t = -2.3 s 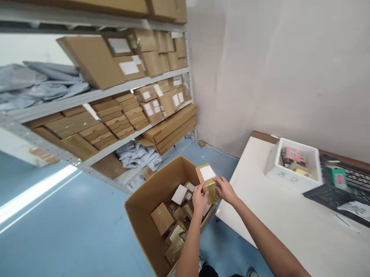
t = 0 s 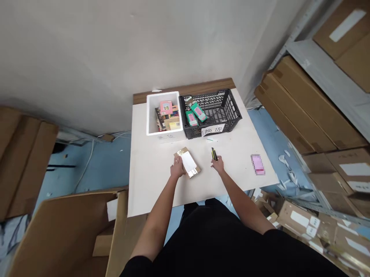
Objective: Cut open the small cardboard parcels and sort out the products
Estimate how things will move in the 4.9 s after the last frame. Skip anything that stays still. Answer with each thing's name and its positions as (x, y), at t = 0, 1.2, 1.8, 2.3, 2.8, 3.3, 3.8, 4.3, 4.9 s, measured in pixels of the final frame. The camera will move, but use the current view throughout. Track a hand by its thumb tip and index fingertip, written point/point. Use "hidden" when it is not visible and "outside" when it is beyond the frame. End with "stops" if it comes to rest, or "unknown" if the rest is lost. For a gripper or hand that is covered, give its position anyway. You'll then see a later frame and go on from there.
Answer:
black and yellow utility knife: (214, 155) (192, 171) (215, 175) (215, 172) (209, 171) (207, 170) (213, 173) (201, 156) (206, 167)
left hand: (186, 174)/(181, 155) (187, 174)/(181, 156) (194, 169)/(187, 157) (195, 172)/(195, 160) (192, 170)/(191, 159) (193, 171)/(191, 160) (193, 170)/(191, 160) (181, 169)/(177, 164) (191, 172)/(193, 162)
right hand: (212, 160)/(214, 157) (194, 179)/(192, 171) (213, 178)/(216, 171) (213, 171)/(216, 172) (206, 164)/(207, 169) (203, 165)/(205, 170) (208, 168)/(210, 174) (193, 158)/(200, 158) (198, 170)/(206, 168)

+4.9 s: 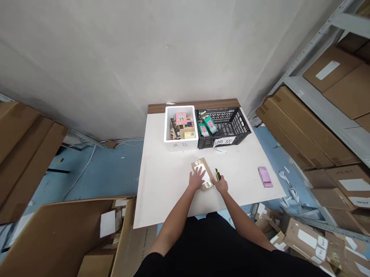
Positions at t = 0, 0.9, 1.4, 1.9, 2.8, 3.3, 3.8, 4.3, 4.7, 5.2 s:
small cardboard parcel with white label: (203, 174) (193, 170) (193, 170) (198, 172) (189, 170) (187, 171) (190, 172) (190, 171) stops
black and yellow utility knife: (218, 176) (213, 175) (217, 186) (211, 182) (200, 175) (196, 178) (188, 163) (195, 179) (202, 187) (217, 185)
left hand: (204, 180)/(205, 170) (197, 176)/(197, 167) (197, 174)/(197, 166) (195, 175)/(192, 170) (185, 181)/(182, 173) (189, 179)/(182, 166) (189, 182)/(186, 165) (189, 182)/(185, 165) (188, 181)/(189, 165) (198, 178)/(195, 167)
right hand: (211, 178)/(217, 177) (209, 169)/(212, 175) (212, 179)/(216, 186) unknown

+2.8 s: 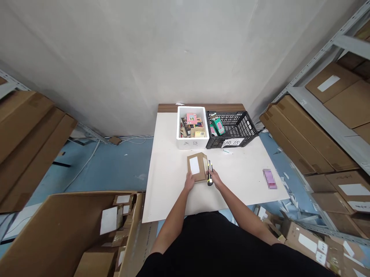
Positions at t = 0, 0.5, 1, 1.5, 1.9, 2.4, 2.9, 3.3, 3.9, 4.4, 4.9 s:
black and yellow utility knife: (209, 172) (204, 176) (195, 161) (201, 176) (210, 184) (228, 181) (224, 176) (225, 183) (220, 166) (216, 178) (224, 172)
left hand: (194, 178)/(190, 171) (198, 176)/(191, 163) (198, 179)/(195, 162) (197, 179)/(194, 163) (197, 178)/(197, 163) (206, 175)/(203, 165) (208, 177)/(203, 167) (208, 178)/(203, 167) (198, 175)/(193, 171) (198, 180)/(205, 169) (205, 177)/(198, 167)
right hand: (206, 168)/(205, 171) (204, 171)/(204, 174) (197, 164)/(196, 158) (205, 182)/(203, 174) (214, 192)/(210, 183) (224, 180)/(225, 177) (218, 171)/(219, 177) (218, 180)/(222, 185) (210, 167)/(215, 169) (208, 179)/(213, 180) (219, 166)/(219, 173)

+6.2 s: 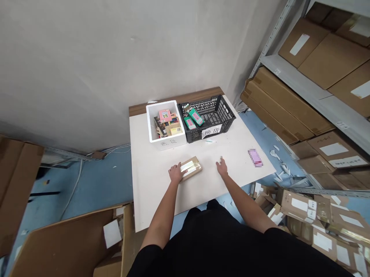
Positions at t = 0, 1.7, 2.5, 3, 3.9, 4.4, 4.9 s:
small cardboard parcel with white label: (189, 168) (202, 170) (204, 170) stops
black and yellow utility knife: (221, 161) (230, 169) stops
clear plastic padding wrap: hidden (203, 168) (203, 168) (201, 165) (203, 164) (201, 163) (199, 160)
green and pink product box: hidden hidden hidden hidden (205, 170) (202, 170) (197, 163)
left hand: (187, 169)/(181, 163) (205, 183)/(201, 179) (207, 185)/(205, 182) stops
right hand: (216, 163)/(220, 160) (204, 163)/(197, 156) (208, 159)/(203, 150) (208, 176)/(199, 168) (206, 163)/(201, 157) (201, 166)/(200, 161) (197, 167)/(196, 157)

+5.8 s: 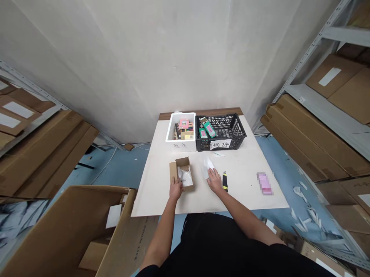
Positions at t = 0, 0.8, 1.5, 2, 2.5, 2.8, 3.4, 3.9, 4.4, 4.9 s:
clear plastic padding wrap: (208, 166) (206, 169) (199, 166) (179, 176) (175, 180) stops
green and pink product box: (210, 172) (209, 179) (210, 174) (208, 175) (206, 172) (207, 172) (207, 170) (208, 173) (205, 172) (202, 168)
white paper slip: hidden hidden (206, 169) (206, 169) (203, 165) (202, 164) (175, 168) (181, 171) stops
right hand: (209, 178)/(207, 171) (209, 182)/(207, 175) (202, 182)/(195, 176) (206, 184)/(210, 173) (207, 181)/(209, 168) (209, 180)/(210, 167) (208, 179)/(216, 165) (211, 176)/(207, 165) (203, 178)/(205, 167) (204, 169)/(205, 164)

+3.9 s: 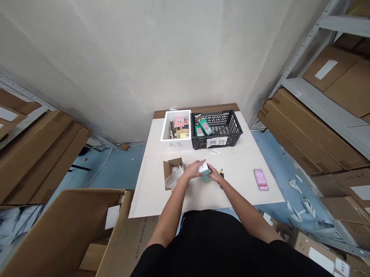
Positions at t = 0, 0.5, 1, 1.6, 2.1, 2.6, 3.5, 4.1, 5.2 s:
green and pink product box: (205, 172) (201, 171) (198, 166) (199, 171) (199, 174) stops
mint green tumbler: hidden hidden hidden (200, 168) (200, 170) (200, 163) (197, 157) (198, 156) (199, 154)
left hand: (204, 176)/(204, 160) (201, 160)/(198, 165) (198, 166)/(198, 157) (198, 176)/(199, 163) (199, 178)/(199, 164) (200, 177)/(199, 165) (201, 153)/(183, 136) (199, 147)/(182, 131) (201, 148)/(184, 134)
right hand: (208, 175)/(204, 164) (200, 177)/(202, 166) (200, 168)/(202, 163) (199, 170)/(200, 167) (199, 176)/(201, 170) (200, 162)/(201, 155) (202, 156)/(200, 144) (198, 167)/(205, 142) (198, 166)/(209, 144)

